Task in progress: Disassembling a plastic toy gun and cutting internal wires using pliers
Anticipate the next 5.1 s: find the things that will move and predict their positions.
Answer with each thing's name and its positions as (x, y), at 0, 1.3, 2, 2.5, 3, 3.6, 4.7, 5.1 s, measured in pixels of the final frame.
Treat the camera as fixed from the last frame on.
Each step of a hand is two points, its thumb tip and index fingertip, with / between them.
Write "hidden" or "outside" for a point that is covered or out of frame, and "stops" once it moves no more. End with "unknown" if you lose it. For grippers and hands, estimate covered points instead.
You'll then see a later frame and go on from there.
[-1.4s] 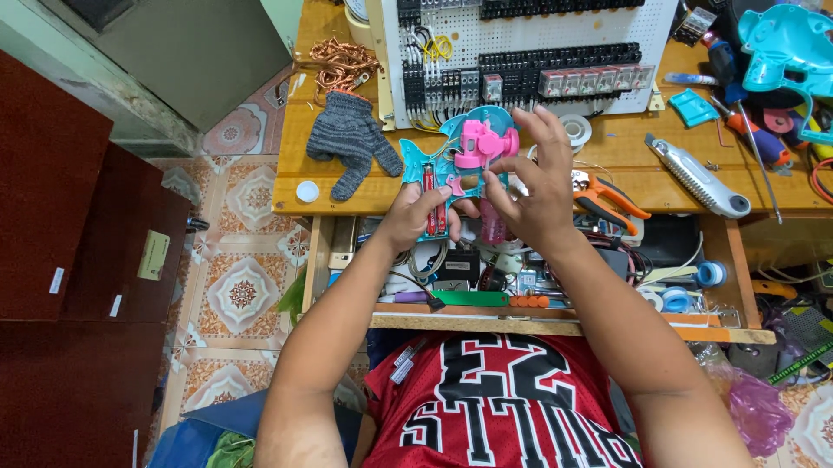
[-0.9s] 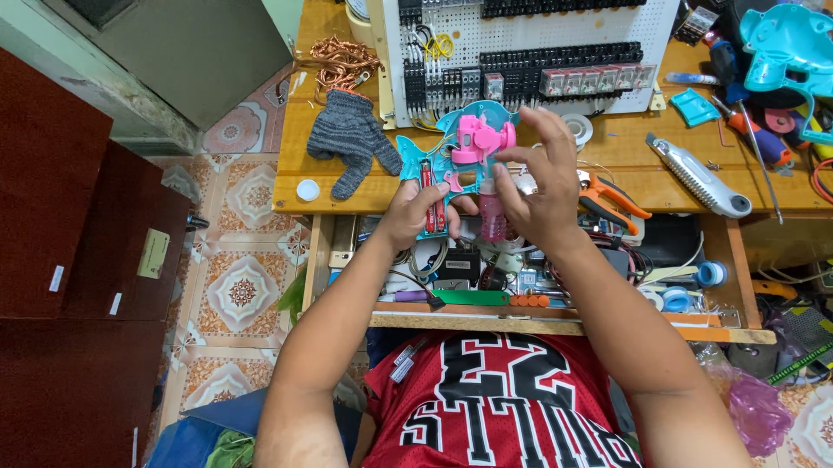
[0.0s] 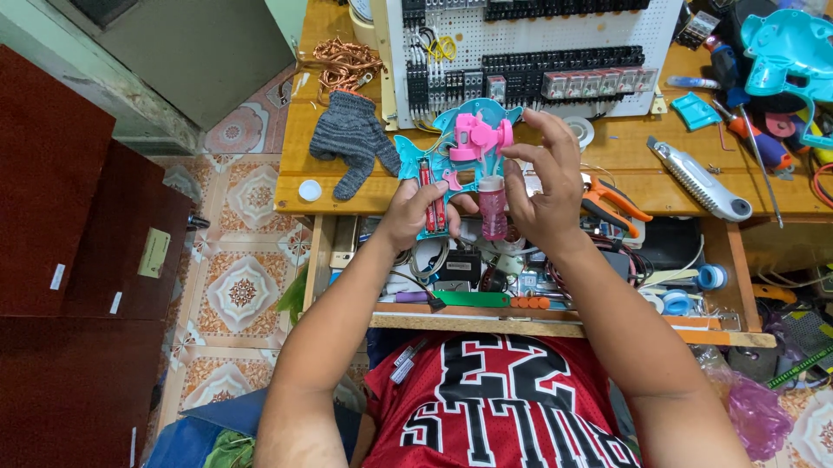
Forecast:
left hand: (443, 182)/(457, 191) (442, 182)/(459, 186) (444, 185)/(462, 185) (445, 186)/(464, 188) (444, 184)/(455, 197) (442, 184)/(462, 181) (439, 178)/(459, 183) (418, 156)/(449, 184)
right hand: (508, 155)/(500, 151) (509, 154)/(500, 152) (510, 156)/(500, 154) (507, 158)/(499, 154) (468, 188)/(463, 183) (505, 160)/(512, 132) (522, 154)/(530, 109) (531, 144)/(529, 111)

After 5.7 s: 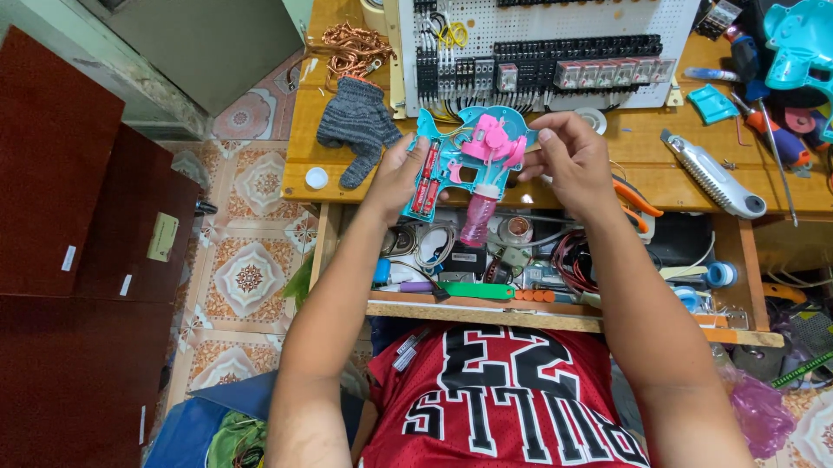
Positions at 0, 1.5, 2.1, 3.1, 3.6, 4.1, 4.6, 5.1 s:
teal toy gun half with pink mechanism and batteries: (469, 148) (467, 145) (461, 126) (486, 120) (484, 125) stops
small pink bottle: (478, 218) (444, 214) (457, 193) (471, 190) (470, 197) (475, 198) (475, 196) (480, 202)
left hand: (424, 140)/(441, 144) (453, 127)/(433, 108) (439, 112)/(413, 94) (493, 209)/(463, 180) (486, 206)/(468, 184) (490, 212)/(471, 181) (483, 202)/(476, 182) (476, 200)/(482, 189)
right hand: (547, 132)/(535, 123) (543, 173)/(542, 158) (540, 129)/(514, 115) (573, 132)/(549, 115) stops

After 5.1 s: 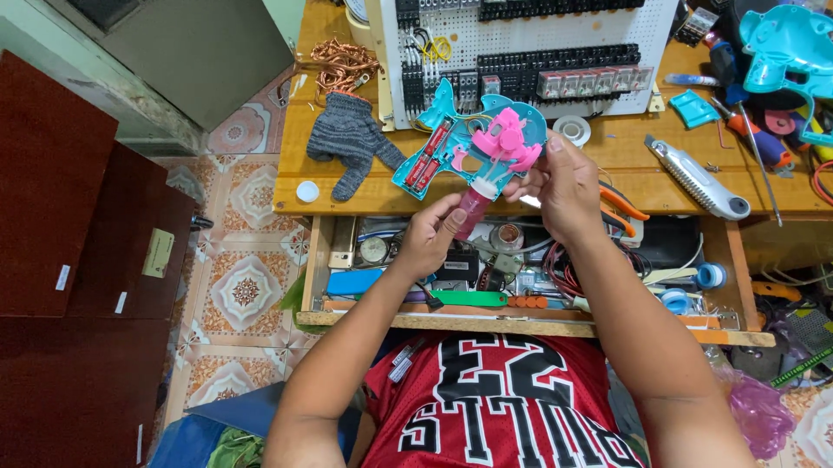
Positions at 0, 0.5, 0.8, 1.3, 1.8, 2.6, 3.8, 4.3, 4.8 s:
teal toy gun half with pink mechanism and batteries: (470, 140) (471, 143) (471, 142) (473, 140) (477, 135) (500, 120) (511, 110) (513, 109) (519, 105)
left hand: (466, 212)/(472, 200) (477, 226)/(475, 197) (471, 218)/(476, 203) (468, 218)/(475, 201) (472, 223)/(478, 200) stops
right hand: (557, 140)/(532, 125) (557, 142)/(530, 127) (558, 141)/(531, 126) (563, 141)/(536, 126) (569, 139)/(542, 127) (593, 128)/(565, 122) (611, 126)/(584, 124) (613, 127)/(584, 117) (621, 124)/(594, 129)

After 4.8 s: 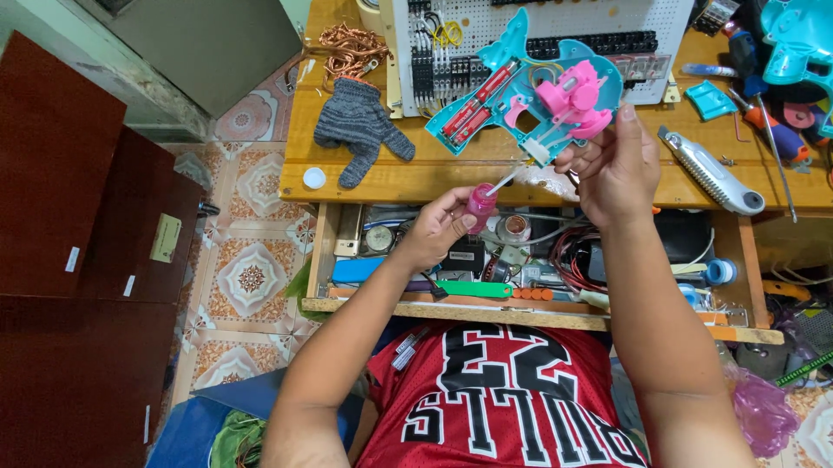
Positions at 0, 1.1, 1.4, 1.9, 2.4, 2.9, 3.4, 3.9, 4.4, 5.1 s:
teal toy gun half with pink mechanism and batteries: (530, 91) (525, 82) (527, 89) (526, 99) (514, 92) (514, 89) (532, 79) (558, 46) (498, 97) (472, 116)
small pink bottle: (480, 204) (297, 15) outside outside outside hidden hidden hidden outside outside
gray knit glove: (358, 125) (358, 125) (358, 125) (358, 125) (358, 125) (357, 124) (357, 103) (450, 174) (453, 183) (462, 193)
left hand: (476, 216)/(484, 190) (301, 24)/outside outside outside outside (342, 115)/(335, 73) (334, 79)/(331, 72) (471, 183)/(470, 182) (436, 229)/(436, 213) (448, 130)/(423, 94)
right hand: (635, 112)/(607, 116) (617, 109)/(593, 113) (625, 107)/(599, 118) (619, 112)/(588, 123) (603, 106)/(577, 117) (606, 110)/(579, 112) (624, 107)/(595, 107) (661, 85)/(624, 83) (582, 130)/(561, 113) (551, 128)/(531, 107)

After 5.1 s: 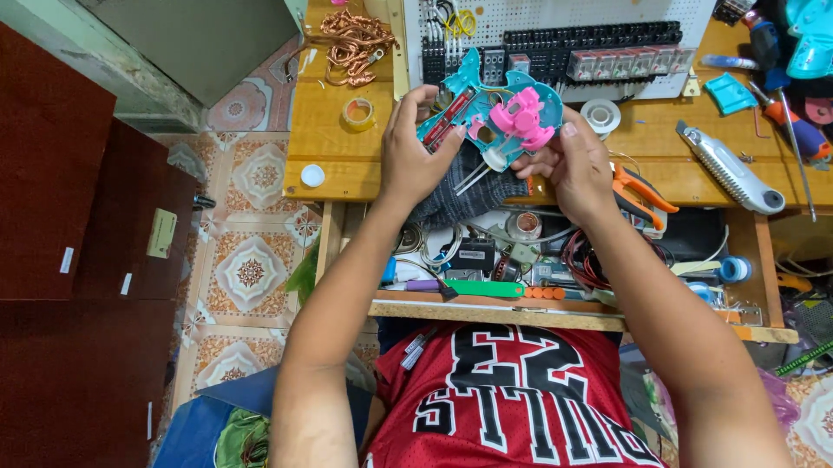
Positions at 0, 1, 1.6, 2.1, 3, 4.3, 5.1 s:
teal toy gun half with pink mechanism and batteries: (487, 112) (500, 105) (512, 101) (501, 112) (497, 114) (518, 113) (513, 112)
orange-handled cutting pliers: (631, 191) (631, 191) (631, 191) hidden hidden (626, 168) (545, 187)
left hand: (462, 127)/(436, 88) (477, 128)/(463, 87) (537, 137)/(540, 71) (526, 146)/(537, 63) (537, 146)/(534, 66) (525, 153)/(558, 82) (533, 152)/(539, 104)
right hand: (571, 125)/(548, 101) (572, 124)/(589, 97) (548, 117)/(546, 94) (529, 135)/(535, 99) (525, 137)/(529, 95) (611, 205)/(624, 163) (532, 209)/(514, 183)

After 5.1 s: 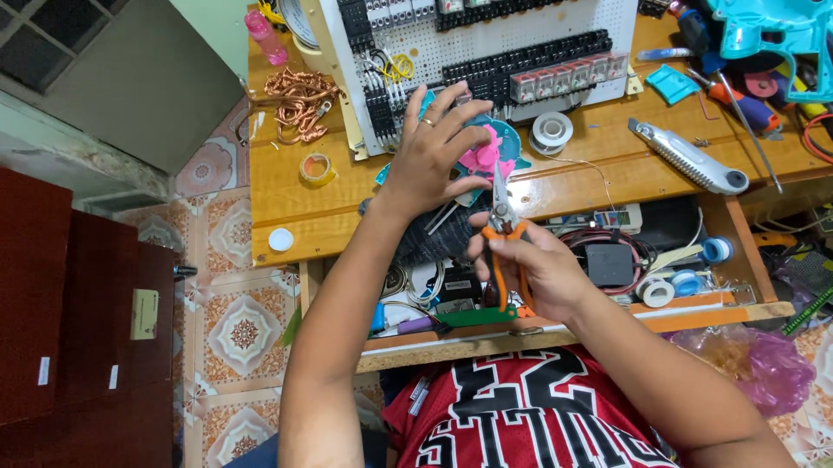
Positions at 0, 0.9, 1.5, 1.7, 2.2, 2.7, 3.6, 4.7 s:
orange-handled cutting pliers: (504, 231) (487, 221) (492, 217) (491, 214) (494, 218) (499, 216) (493, 217) (504, 213)
left hand: (491, 184)/(486, 139) (472, 168)/(481, 141) (477, 169)/(481, 141) (476, 166)/(480, 142) (477, 167)/(480, 143) (488, 178)/(481, 144) (479, 161)/(483, 144) (492, 172)/(486, 144)
right hand: (499, 245)/(477, 220) (490, 228)/(462, 215) (501, 224)/(466, 218) (503, 222)/(466, 217) (502, 222)/(466, 218) (506, 220)/(471, 217) (504, 220)/(466, 220) (510, 214)/(475, 213)

